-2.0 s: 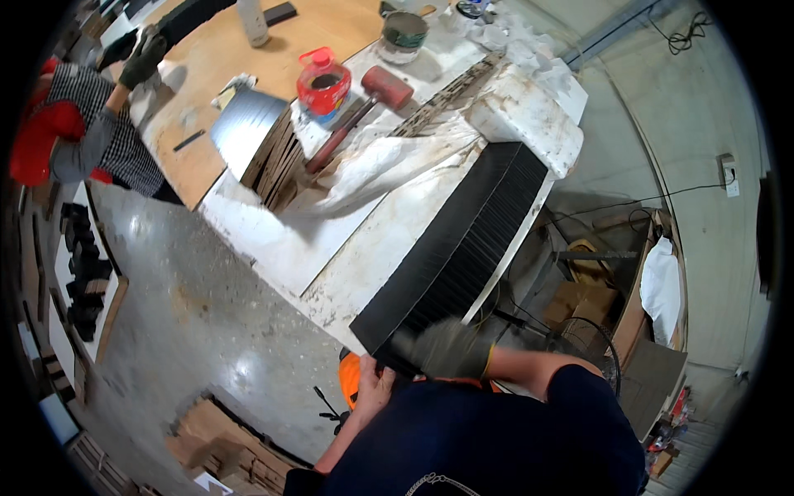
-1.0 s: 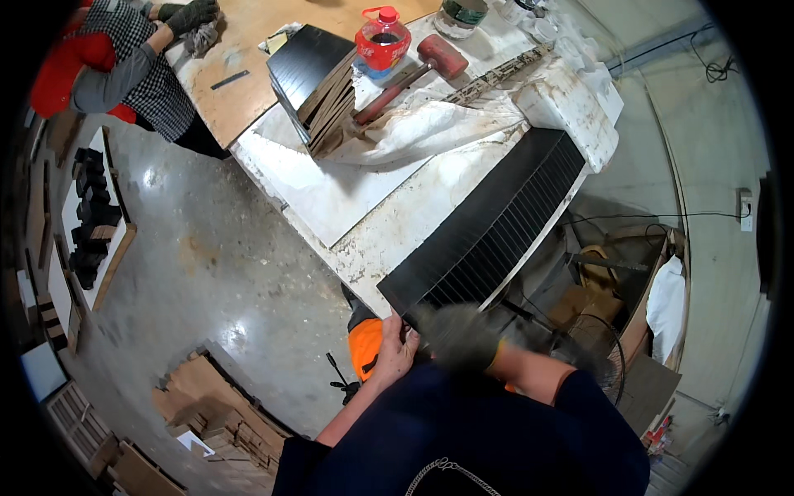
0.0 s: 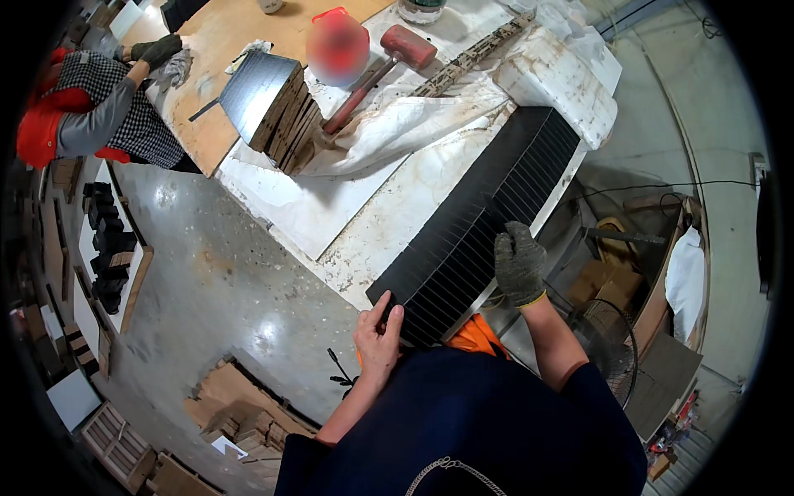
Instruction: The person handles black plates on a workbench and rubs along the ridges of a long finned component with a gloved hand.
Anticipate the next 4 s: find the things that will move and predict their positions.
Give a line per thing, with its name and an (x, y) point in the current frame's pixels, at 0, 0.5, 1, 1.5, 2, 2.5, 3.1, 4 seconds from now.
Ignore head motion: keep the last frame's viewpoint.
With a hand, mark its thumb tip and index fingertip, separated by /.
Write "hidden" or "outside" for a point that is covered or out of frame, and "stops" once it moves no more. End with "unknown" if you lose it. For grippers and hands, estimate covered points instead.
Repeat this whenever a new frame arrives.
thin black scraper blade: (499, 216) (490, 222) (468, 230) (473, 228) (447, 258) (439, 265) (433, 275) (423, 284)
left hand: (399, 310)/(385, 295) (401, 305)/(387, 291) (402, 324)/(377, 295) (434, 334)/(391, 295) (426, 327)/(393, 295) (425, 324)/(392, 293) (425, 328)/(394, 296) (415, 320)/(386, 294)
right hand: (504, 235)/(508, 224) (498, 234)/(501, 229) (483, 255)/(480, 232) (476, 251)/(479, 228) (454, 279)/(458, 254) (432, 300)/(438, 283) (427, 324)/(433, 311) (431, 307)/(433, 298)

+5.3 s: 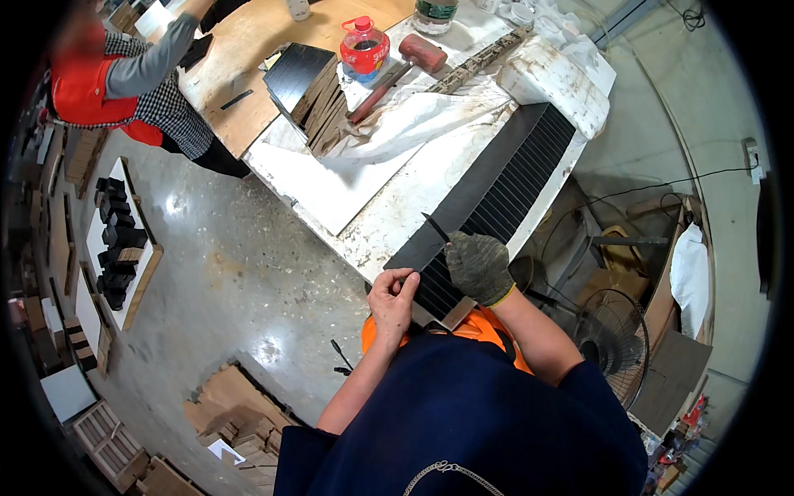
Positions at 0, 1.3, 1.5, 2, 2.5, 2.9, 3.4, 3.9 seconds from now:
thin black scraper blade: (438, 229) (477, 245) (479, 245) (476, 260) (473, 261) (475, 261) (456, 248) (451, 245)
left hand: (414, 277)/(410, 273) (423, 297)/(411, 270) stops
right hand: (450, 250)/(452, 242) (461, 284)/(484, 239) (460, 284)/(486, 237) (456, 311)/(488, 254) (456, 306)/(483, 255) (468, 297)/(485, 257) (473, 252)/(469, 238) (466, 266)/(462, 246)

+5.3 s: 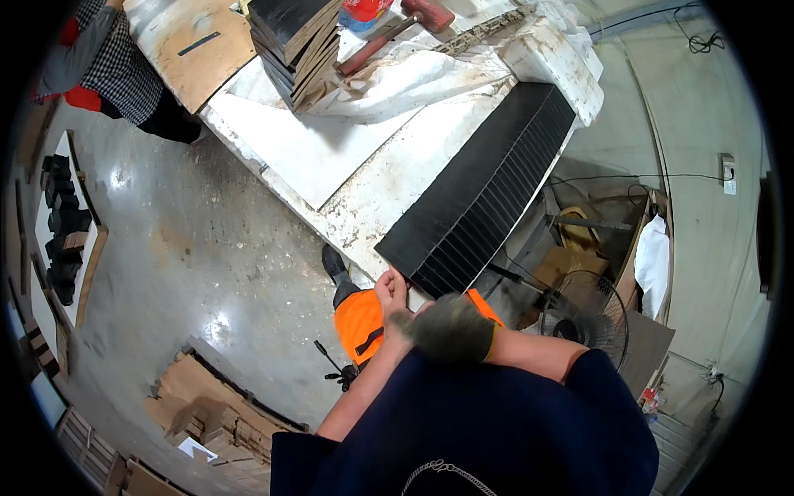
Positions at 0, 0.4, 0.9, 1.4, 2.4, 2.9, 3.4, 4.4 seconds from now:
thin black scraper blade: (395, 316) (456, 234) (457, 245) (435, 254) (434, 257) (415, 276) (417, 268) (425, 257)
left hand: (429, 293)/(391, 263) (437, 302)/(393, 263) (436, 302)/(385, 259) (402, 269)/(399, 260) (408, 262)/(402, 253) (403, 273)/(400, 259) (403, 273)/(392, 252) (408, 279)/(400, 288)
right hand: (431, 306)/(445, 265) (435, 299)/(450, 284) (467, 270)/(467, 251) (453, 280)/(452, 265) (454, 285)/(456, 251) (439, 309)/(431, 282) (440, 301)/(435, 275) (437, 307)/(440, 269)

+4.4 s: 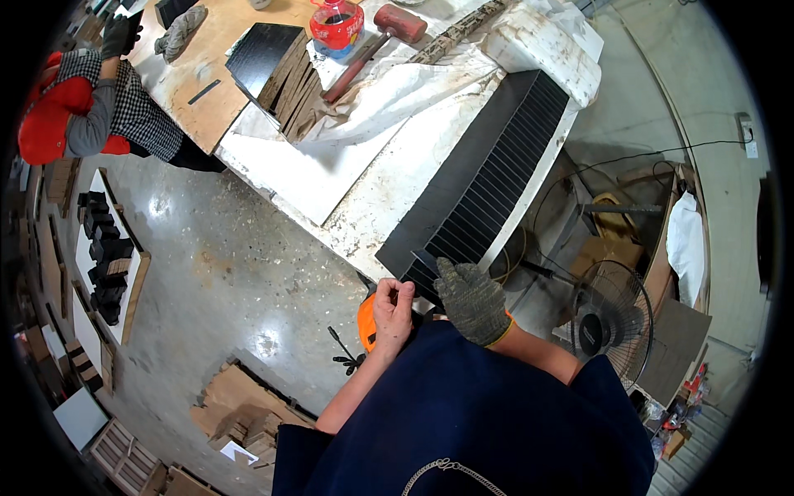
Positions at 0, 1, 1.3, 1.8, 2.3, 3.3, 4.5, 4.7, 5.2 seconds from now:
thin black scraper blade: (426, 260) (420, 267) (419, 266) (416, 264) (414, 266) (441, 224) (411, 286) (446, 224) (453, 197)
left hand: (409, 282)/(404, 291) (410, 285)/(404, 294) (409, 285)/(404, 292) (407, 283)/(402, 289) (406, 280)/(401, 285) (422, 289)/(412, 287) (430, 292)/(417, 293) (427, 292)/(415, 294) (418, 293)/(401, 279)
right hand: (442, 308)/(439, 271) (435, 310)/(438, 265) (436, 316)/(437, 264) (437, 309)/(432, 262) (436, 303)/(429, 261) (454, 248)/(453, 231) (425, 297)/(429, 283) (434, 280)/(438, 260) (461, 214)/(460, 194)

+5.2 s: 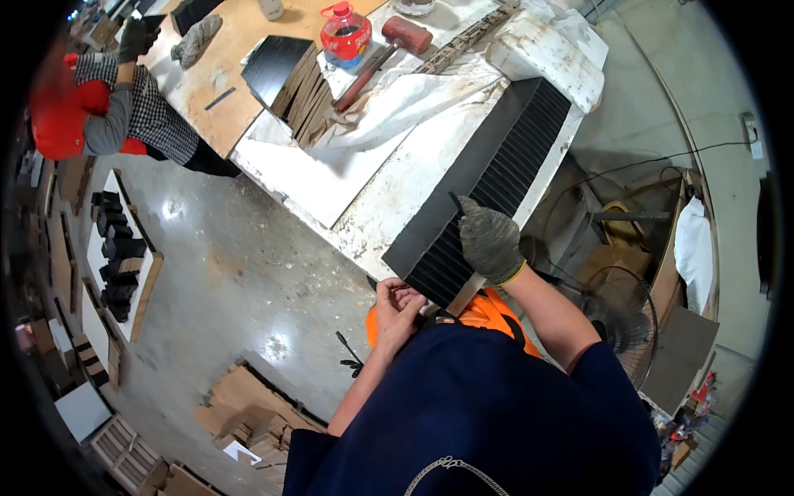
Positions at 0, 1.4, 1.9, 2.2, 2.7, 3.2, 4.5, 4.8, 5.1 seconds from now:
thin black scraper blade: (457, 202) (452, 203) (488, 163) (490, 161) (491, 161) (513, 145) (488, 140) (529, 94) (541, 81)
left hand: (423, 296)/(406, 282) (413, 259)/(401, 262) (411, 264)/(401, 263) (400, 276)/(395, 263) (401, 277)/(392, 262) (405, 287)/(384, 277) (410, 293)/(405, 288) (409, 297)/(402, 287) (411, 302)/(400, 285)
right hand: (465, 218)/(463, 199) (465, 228)/(459, 205) (508, 186)/(500, 163) (507, 182)/(502, 162) (507, 182)/(503, 161) (524, 160)/(523, 148) (511, 156)/(510, 147) (540, 113)/(540, 107) (559, 100)/(552, 90)

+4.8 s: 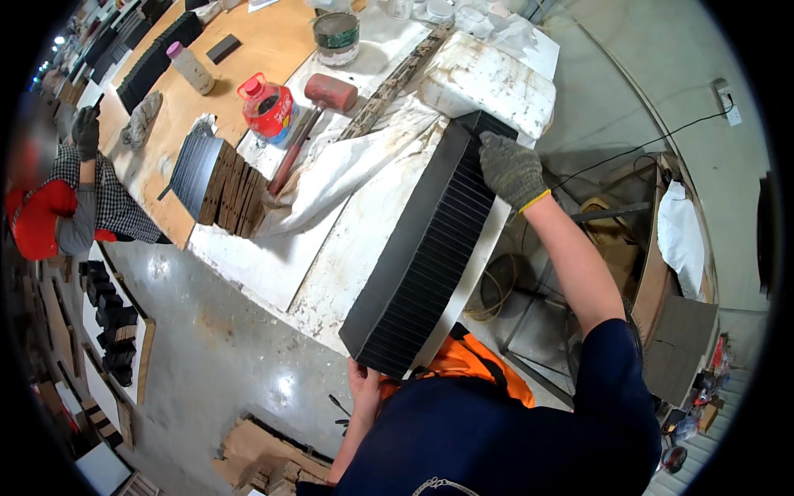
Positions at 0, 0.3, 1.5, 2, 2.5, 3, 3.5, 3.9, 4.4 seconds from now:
thin black scraper blade: (470, 131) (485, 110) (480, 111) (481, 113) (431, 204) (418, 241) (443, 178) (452, 152) (489, 109)
right hand: (485, 152)/(485, 143) (507, 127)/(499, 117) (505, 136)/(486, 117) (507, 130)/(492, 114) (471, 190)/(452, 184) (454, 226)/(445, 220) (450, 220)/(449, 210) (476, 171)/(460, 158) (510, 112)/(497, 106)

